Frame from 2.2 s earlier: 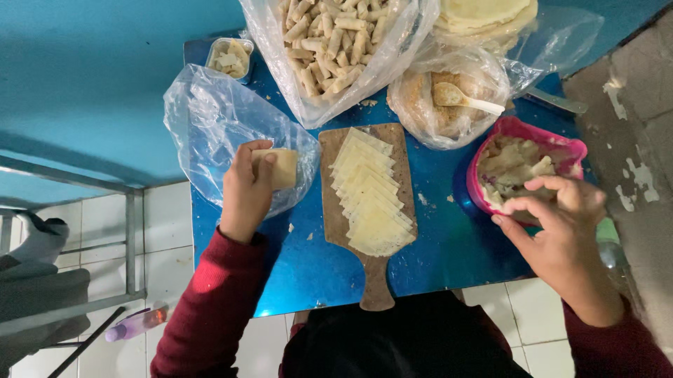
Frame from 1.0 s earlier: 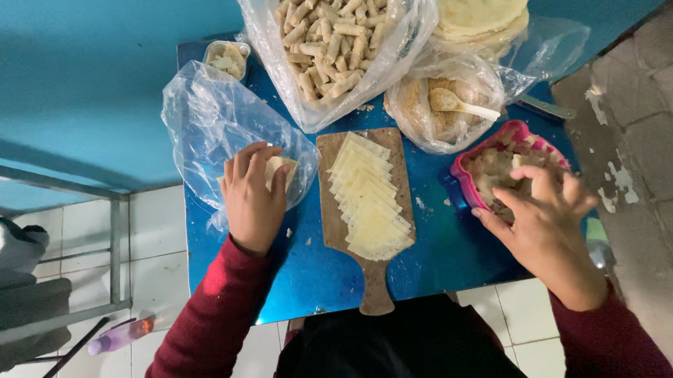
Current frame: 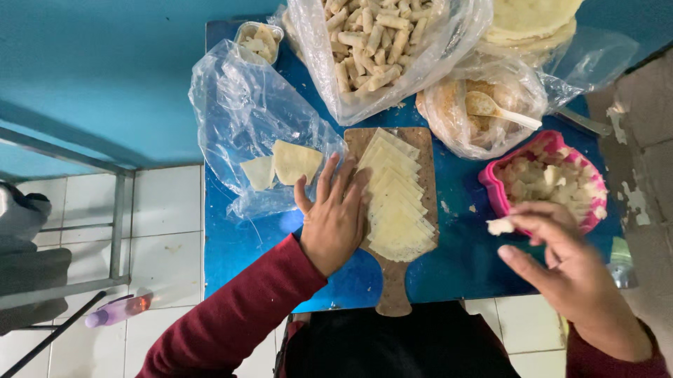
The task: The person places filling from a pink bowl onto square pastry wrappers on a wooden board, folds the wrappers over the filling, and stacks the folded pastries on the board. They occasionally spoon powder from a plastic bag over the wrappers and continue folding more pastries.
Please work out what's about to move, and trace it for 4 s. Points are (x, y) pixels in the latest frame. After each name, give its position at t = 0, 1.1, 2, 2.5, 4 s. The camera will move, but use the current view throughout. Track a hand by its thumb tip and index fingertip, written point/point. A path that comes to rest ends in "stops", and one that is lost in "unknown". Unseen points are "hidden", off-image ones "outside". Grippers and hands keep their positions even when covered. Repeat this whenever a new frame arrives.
left hand: (362, 199)/(364, 170) (375, 219)/(363, 176) stops
right hand: (496, 253)/(500, 221) (433, 232)/(391, 222) (418, 196)/(376, 176) (429, 188)/(380, 178) (431, 234)/(386, 221)

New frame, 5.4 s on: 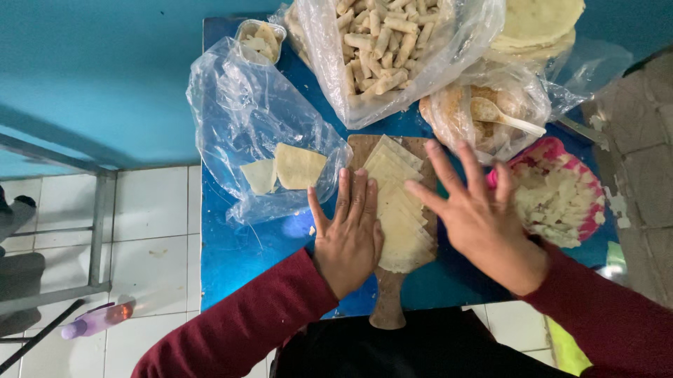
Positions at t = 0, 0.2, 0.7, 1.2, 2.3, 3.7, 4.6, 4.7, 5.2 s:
right hand: (456, 201)/(414, 184) (525, 213)/(520, 182) (520, 235)/(526, 220) (440, 228)/(398, 214) (429, 204)/(391, 186) (434, 168)/(404, 142) (406, 289)/(395, 238) (417, 297)/(402, 253) (436, 251)/(418, 223)

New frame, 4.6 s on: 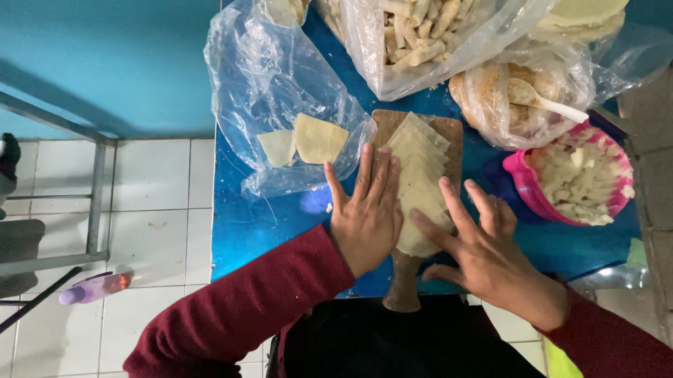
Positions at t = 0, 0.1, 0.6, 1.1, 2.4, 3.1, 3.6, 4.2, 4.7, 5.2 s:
white plastic spoon: (542, 102) (542, 102) (542, 102) (542, 102) (533, 82) (537, 84) (542, 84) (558, 119) (466, 212) (462, 226)
left hand: (395, 207)/(392, 160) (395, 205)/(392, 157) (396, 207)/(392, 158) (395, 207)/(392, 159) (396, 193)/(390, 152) (404, 195)/(396, 147) (407, 195)/(397, 147) (413, 195)/(418, 149) (400, 227)/(392, 224) (402, 231)/(395, 220)
right hand: (422, 273)/(415, 220) (433, 281)/(421, 236) (457, 236)/(439, 207) (433, 280)/(417, 249) (543, 76)/(541, 70) (568, 67)/(551, 65) (576, 69)/(559, 75) (619, 109)/(593, 113) (501, 214)/(489, 207) (484, 263)/(479, 248)

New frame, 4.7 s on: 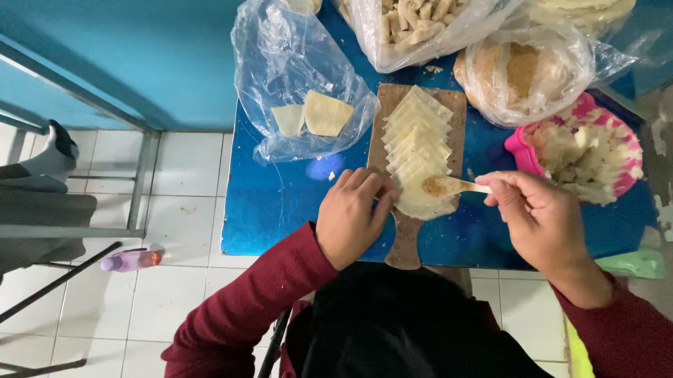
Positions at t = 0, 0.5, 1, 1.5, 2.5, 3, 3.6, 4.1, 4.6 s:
white plastic spoon: (461, 186) (454, 196) (527, 85) stops
thin pastry wrapper: (423, 196) (423, 196) (432, 198) (427, 202) (425, 196) (420, 197) (419, 196) (418, 189) (418, 175)
left hand: (393, 194)/(387, 191) (398, 201)/(391, 190) (418, 198)/(419, 182) (418, 199)/(427, 177) (419, 198)/(419, 191) (414, 204)/(414, 192) (409, 199)/(414, 189) (406, 190)/(413, 182) (411, 184)/(411, 162)
right hand: (493, 185)/(482, 180) (473, 232)/(468, 215) (497, 152)/(501, 130) (436, 217)/(452, 203) (429, 210)/(436, 200) (432, 205)/(431, 194) (430, 200)/(431, 192) (430, 189)/(433, 180) (434, 185)/(434, 165)

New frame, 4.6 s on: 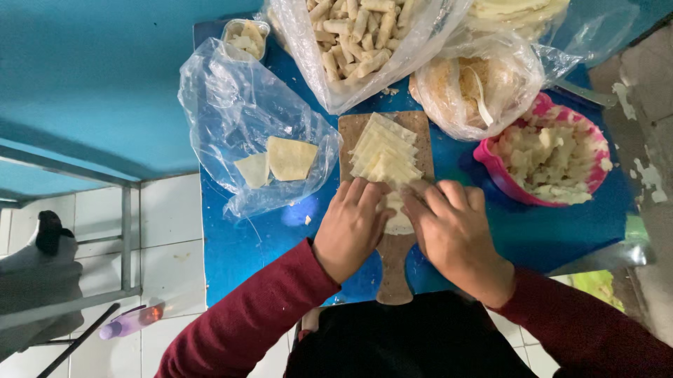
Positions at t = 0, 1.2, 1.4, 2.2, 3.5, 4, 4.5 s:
white plastic spoon: (481, 100) (493, 84) (490, 69) (491, 135) (492, 87) stops
left hand: (387, 213)/(383, 192) (388, 118)/(398, 93) (396, 195)/(391, 183) (383, 216)/(375, 206) (388, 215)/(382, 211) (391, 220)/(389, 208) (391, 222)/(393, 217)
right hand: (410, 213)/(406, 193) (502, 100)/(498, 94) (498, 69)/(502, 57) (537, 138)/(523, 133) (431, 216)/(438, 206) (420, 223)/(426, 213) (439, 218)/(427, 204)

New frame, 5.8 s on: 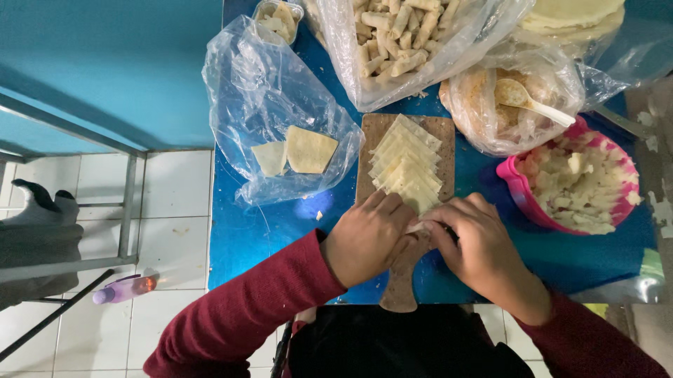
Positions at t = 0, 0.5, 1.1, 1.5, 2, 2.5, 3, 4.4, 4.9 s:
thin pastry wrapper: (417, 224) (418, 224) (421, 222) (416, 223) (416, 221) (414, 214) (416, 211) (431, 188) hidden
left hand: (409, 242)/(407, 220) (406, 222)/(406, 218) (407, 214)/(407, 214) (408, 218)/(410, 212) (404, 220)/(408, 211) (406, 212)/(401, 205) (401, 217)/(410, 205) (399, 207)/(392, 188) (400, 207)/(390, 190)
right hand: (427, 229)/(426, 220) (421, 237)/(427, 219) (410, 233)/(424, 218) (420, 224)/(427, 221) (428, 220)/(422, 214) (417, 215)/(419, 208) (423, 211)/(421, 205) (429, 195)/(436, 185) (533, 117)/(548, 95)

